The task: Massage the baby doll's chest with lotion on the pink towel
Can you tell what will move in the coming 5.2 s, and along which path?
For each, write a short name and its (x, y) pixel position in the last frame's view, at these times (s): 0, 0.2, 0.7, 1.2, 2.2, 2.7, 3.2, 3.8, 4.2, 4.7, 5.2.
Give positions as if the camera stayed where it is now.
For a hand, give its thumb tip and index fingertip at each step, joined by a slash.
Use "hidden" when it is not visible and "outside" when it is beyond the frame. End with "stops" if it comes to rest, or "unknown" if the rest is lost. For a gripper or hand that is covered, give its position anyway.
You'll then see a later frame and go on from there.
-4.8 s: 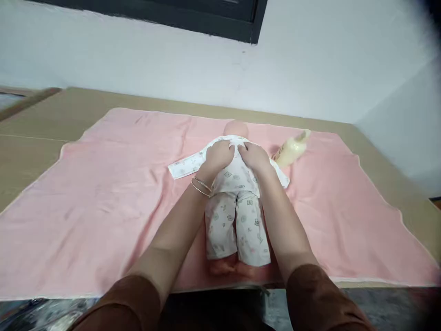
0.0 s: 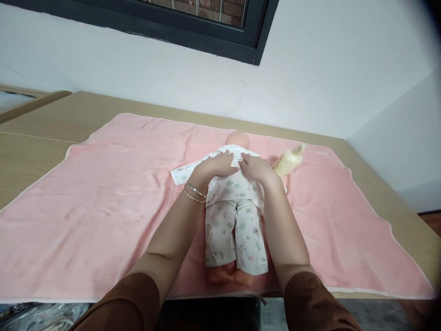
left hand: (235, 170)/(235, 161) (233, 171)/(233, 170) (238, 155)/(234, 149) (227, 150)/(229, 152) unknown
right hand: (241, 161)/(239, 160) (241, 167)/(241, 175) (241, 156)/(239, 152) (234, 154)/(235, 144) (198, 195)/(191, 200) (212, 181)/(199, 183) (198, 191)/(194, 197) (176, 210)/(181, 210) (171, 216)/(182, 214) (172, 214)/(180, 215) (169, 218)/(177, 215)

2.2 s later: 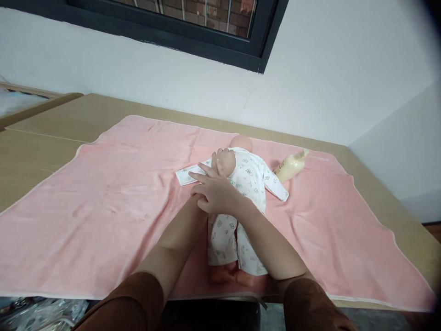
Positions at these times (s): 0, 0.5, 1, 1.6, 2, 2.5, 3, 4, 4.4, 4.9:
right hand: (203, 196)/(195, 201) (217, 183)/(204, 185) (202, 193)/(198, 198) (181, 210)/(185, 210) (175, 216)/(186, 215) (176, 214)/(184, 215) (174, 217)/(182, 215) (175, 216)/(183, 215) (173, 217)/(182, 217) (171, 220)/(183, 221)

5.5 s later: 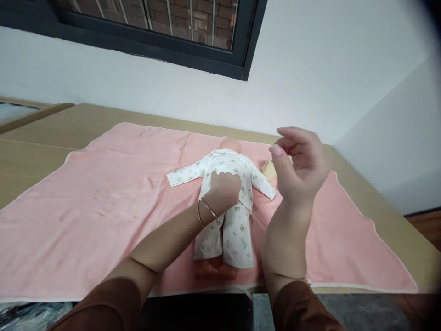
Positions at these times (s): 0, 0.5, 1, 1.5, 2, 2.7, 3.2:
left hand: (237, 194)/(236, 187) (222, 210)/(223, 213) (272, 149)/(280, 156) (268, 159)/(280, 166) (239, 152)/(256, 157) (221, 142)/(229, 141) (227, 151)/(234, 150)
right hand: (276, 149)/(273, 137) (350, 147)/(352, 132) (287, 156)/(285, 139) (279, 157)/(276, 144) (267, 139)/(260, 137) (270, 161)/(271, 167) (252, 155)/(250, 161)

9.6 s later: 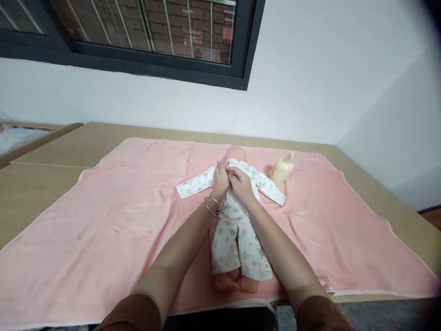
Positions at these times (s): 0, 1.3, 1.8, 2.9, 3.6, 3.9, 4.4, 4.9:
left hand: (218, 158)/(230, 159) (222, 162)/(230, 163) (226, 164)/(232, 165) (227, 165)/(232, 164) (235, 170)/(230, 163) stops
right hand: (231, 174)/(222, 169) (234, 174)/(241, 165) (237, 172)/(243, 163) (236, 171)/(239, 162) (242, 168)/(245, 170) (244, 170)/(242, 167) (242, 170)/(244, 171) (241, 170)/(245, 172)

